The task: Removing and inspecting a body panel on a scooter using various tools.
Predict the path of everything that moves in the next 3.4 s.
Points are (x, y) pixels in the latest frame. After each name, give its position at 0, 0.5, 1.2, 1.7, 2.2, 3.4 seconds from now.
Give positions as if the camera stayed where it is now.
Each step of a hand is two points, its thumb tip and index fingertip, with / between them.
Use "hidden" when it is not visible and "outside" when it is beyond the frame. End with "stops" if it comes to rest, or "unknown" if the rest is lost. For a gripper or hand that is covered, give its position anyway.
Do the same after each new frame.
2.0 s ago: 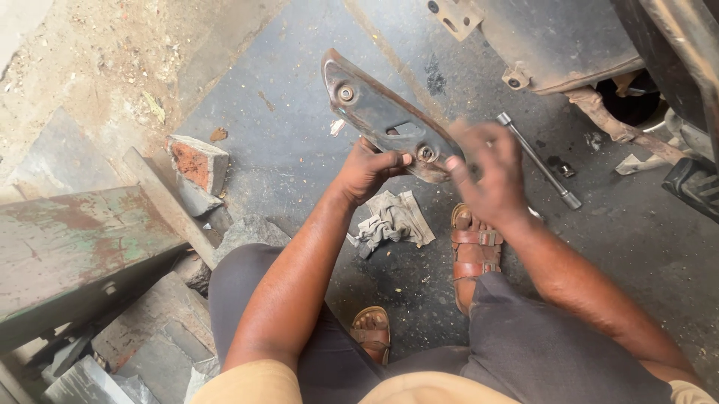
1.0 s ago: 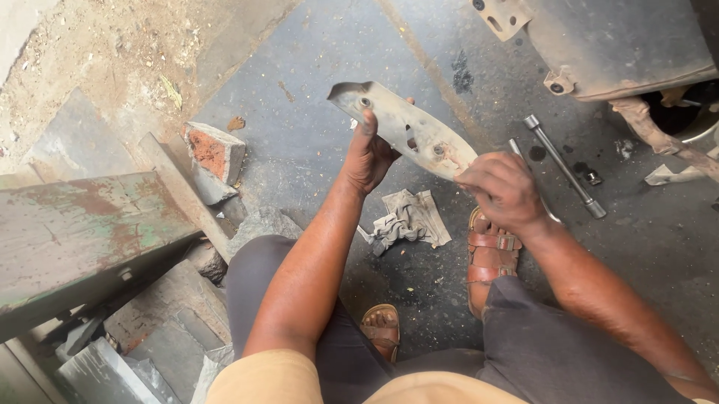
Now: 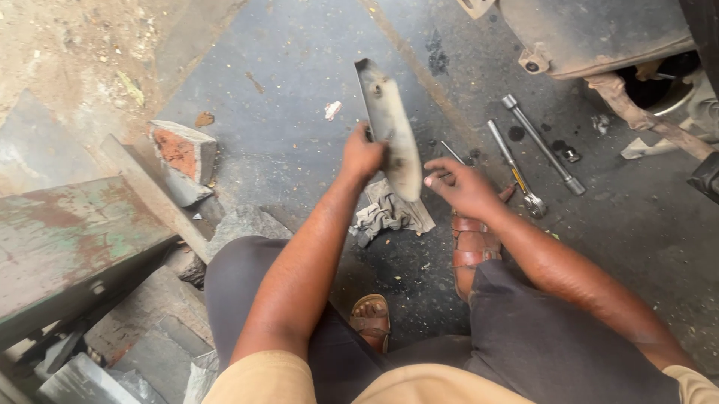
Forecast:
curved metal exhaust heat shield: (389, 129) (354, 116) (347, 165) (347, 165) (347, 165) hidden
grey cloth rag: (391, 213) (391, 213) (400, 194) (423, 37) (402, 264) outside
left hand: (389, 138)/(378, 122) (338, 137)/(338, 119) (408, 181)/(417, 179) (481, 98)/(468, 52) (384, 269)/(365, 262) outside
right hand: (427, 184)/(428, 167) (423, 246)/(385, 227) (421, 192)/(425, 168) (485, 256)/(484, 240) outside/(606, 399) outside

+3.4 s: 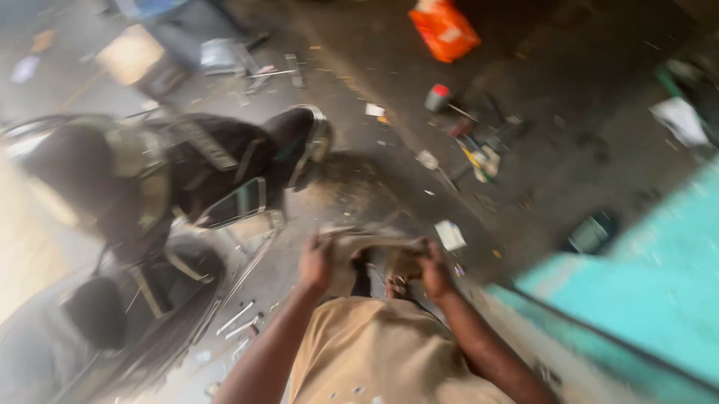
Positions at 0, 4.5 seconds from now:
left hand: (336, 237)/(338, 229) (260, 169)/(258, 169)
right hand: (412, 255)/(410, 242) (388, 92)/(384, 88)

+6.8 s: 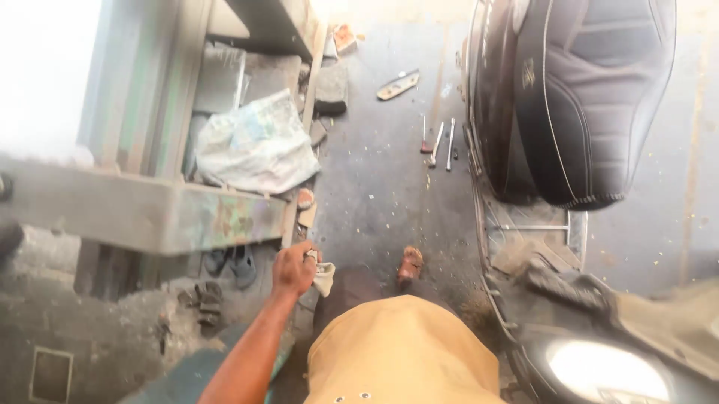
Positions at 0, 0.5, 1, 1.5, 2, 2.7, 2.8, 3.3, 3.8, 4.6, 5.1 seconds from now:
curved metal exhaust heat shield: (399, 85) (399, 85) (399, 85) (378, 118) (392, 79) (433, 93) (432, 93) (429, 90) (385, 89) (389, 106) (398, 121)
grey cloth rag: (322, 276) (321, 191) (375, 187) (356, 172) stops
black-handled ball-peen hammer: hidden (438, 311) (424, 194) (399, 236) (380, 184) (380, 184) (380, 184) (380, 184) (380, 184) (392, 214) (391, 214)
left hand: (311, 257)/(318, 257) (311, 147)/(304, 153) (365, 146)/(362, 145) (376, 126)/(377, 121) (395, 91)/(392, 80) (438, 93)/(429, 85) (436, 92)/(430, 85) (433, 90)/(430, 84) (386, 89)/(401, 99) (376, 113)/(381, 108) (388, 128)/(394, 128)

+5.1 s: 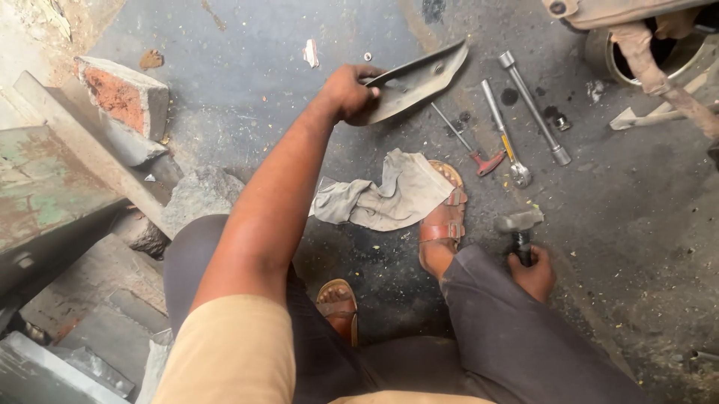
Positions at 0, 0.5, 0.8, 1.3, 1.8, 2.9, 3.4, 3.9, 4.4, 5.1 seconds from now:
curved metal exhaust heat shield: (407, 86) (392, 77) (381, 76) (373, 82) (376, 83) (365, 87) (369, 91) (380, 79) (390, 65) (408, 62)
black-handled ball-peen hammer: (521, 240) (451, 111) (425, 88) (406, 93) (417, 87) (415, 92) (429, 95) (424, 94) (410, 98) (417, 93)
left hand: (377, 93)/(383, 76) (356, 83)/(358, 77) (344, 85)/(347, 76) (345, 86)/(347, 79) (343, 87)/(346, 81) (335, 102)/(332, 90) (336, 111)/(337, 94) (346, 106)/(345, 90) (351, 101)/(349, 83) (374, 115)/(367, 112)
right hand: (510, 255)/(528, 249) (451, 134)/(465, 128) (436, 109)/(452, 99) (425, 110)/(446, 94) (429, 106)/(447, 95) (425, 106)/(445, 84) (438, 110)/(453, 96) (435, 112)/(449, 101) (428, 115)/(442, 102) (435, 111)/(451, 98)

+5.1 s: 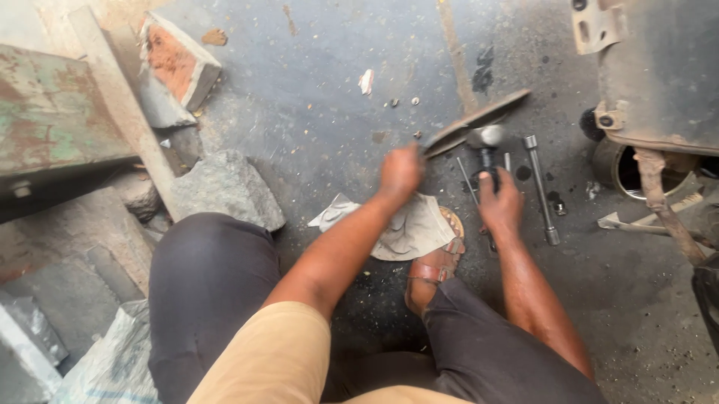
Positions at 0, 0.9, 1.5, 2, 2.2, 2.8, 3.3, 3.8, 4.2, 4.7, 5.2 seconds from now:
curved metal exhaust heat shield: (469, 125) (468, 121) (470, 120) (468, 115) (469, 120) (465, 116) (464, 117) (460, 100) (455, 95) (446, 91) (453, 85)
black-handled ball-peen hammer: (488, 158) (491, 151) (464, 158) (472, 148) (461, 145) (447, 154) (443, 157) (450, 155) (454, 156) (451, 159) (444, 156)
left hand: (421, 159)/(415, 155) (420, 143)/(411, 144) (415, 142)/(408, 146) (413, 144)/(408, 146) (411, 147)/(406, 149) (413, 143)/(407, 147) (411, 151)/(401, 155) (420, 157)/(416, 167) (430, 158)/(425, 170) (434, 98)/(423, 83) (432, 95)/(436, 80)
right hand: (484, 175)/(498, 168) (486, 169)/(493, 162) (460, 174)/(473, 161) (464, 165)/(475, 156) (460, 165)/(472, 160) (447, 169)/(460, 164) (441, 171)/(455, 166) (446, 172)/(458, 166) (448, 173)/(462, 166) stops

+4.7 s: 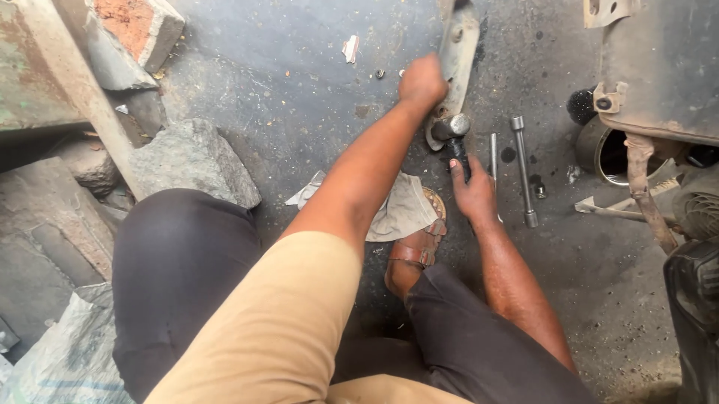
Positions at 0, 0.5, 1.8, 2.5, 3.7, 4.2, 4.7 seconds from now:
curved metal exhaust heat shield: (454, 73) (463, 67) (453, 73) (448, 71) (441, 72) (444, 75) (442, 3)
black-handled ball-peen hammer: (456, 147) (450, 144) (462, 138) (461, 142) (453, 147) (445, 145) (484, 180)
left hand: (441, 79)/(430, 62) (439, 76)/(445, 60) (445, 84)/(435, 63) (438, 82)/(426, 63) (420, 80)/(422, 68) (423, 78)/(424, 70) outside
right hand: (454, 161)/(467, 153) (453, 159)/(469, 149) (452, 155)/(470, 147) (449, 154)/(465, 147) (446, 159)/(464, 149) (444, 159)/(460, 155) (480, 186)/(473, 197)

